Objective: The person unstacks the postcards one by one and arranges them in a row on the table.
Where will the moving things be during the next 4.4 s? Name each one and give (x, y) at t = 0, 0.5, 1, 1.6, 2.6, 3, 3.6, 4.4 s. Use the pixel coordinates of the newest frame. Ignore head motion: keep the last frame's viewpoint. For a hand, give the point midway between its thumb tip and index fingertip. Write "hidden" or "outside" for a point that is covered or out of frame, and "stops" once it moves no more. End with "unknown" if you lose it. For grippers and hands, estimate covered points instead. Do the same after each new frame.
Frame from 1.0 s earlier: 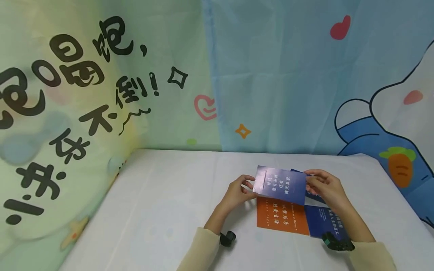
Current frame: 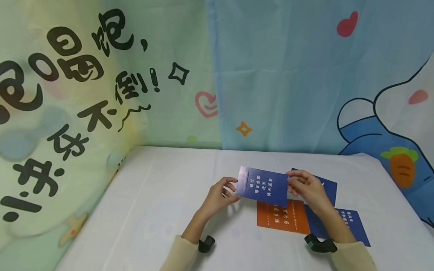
blue postcard with four short text lines: (262, 186) (252, 187) (243, 189) (239, 191) (234, 202) (234, 205) stops
left hand: (247, 187) (237, 189) (230, 190) (225, 192) (222, 204) (220, 207) stops
right hand: (293, 175) (284, 176) (274, 176) (268, 180) (263, 191) stops

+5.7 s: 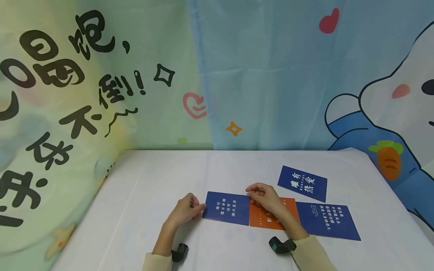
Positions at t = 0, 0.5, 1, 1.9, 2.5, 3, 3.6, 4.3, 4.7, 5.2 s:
left hand: (211, 203) (220, 188) (240, 180) (269, 177) (281, 176) (290, 181) (287, 182) (286, 181) (285, 181) (287, 177)
right hand: (255, 189) (263, 182) (285, 179) (311, 176) (326, 173) (330, 176) (333, 180) (333, 178) (332, 176) (331, 173)

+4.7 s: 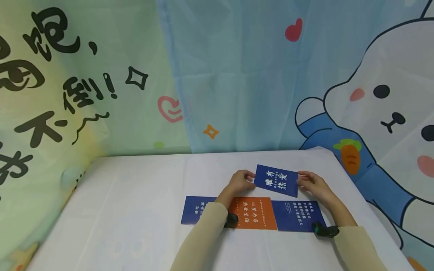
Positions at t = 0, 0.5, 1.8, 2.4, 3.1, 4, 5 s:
blue postcard with large characters 唯有热爱: (276, 180) (276, 176) (257, 176) (249, 179) (236, 180) (211, 183) (194, 189)
left hand: (262, 180) (263, 177) (245, 175) (236, 176) (223, 179) (199, 183) (183, 190)
right hand: (303, 174) (303, 171) (284, 170) (276, 172) (264, 172) (239, 173) (224, 176)

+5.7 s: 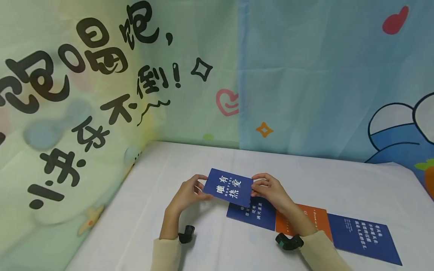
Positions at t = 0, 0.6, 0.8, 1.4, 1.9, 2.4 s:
blue postcard with large characters 唯有热爱: (228, 187) (217, 187) (214, 188) (208, 194) stops
left hand: (219, 186) (208, 185) (205, 186) (201, 193) (200, 196) (200, 199)
right hand: (260, 180) (248, 181) (244, 180) (239, 185) (238, 187) (239, 189)

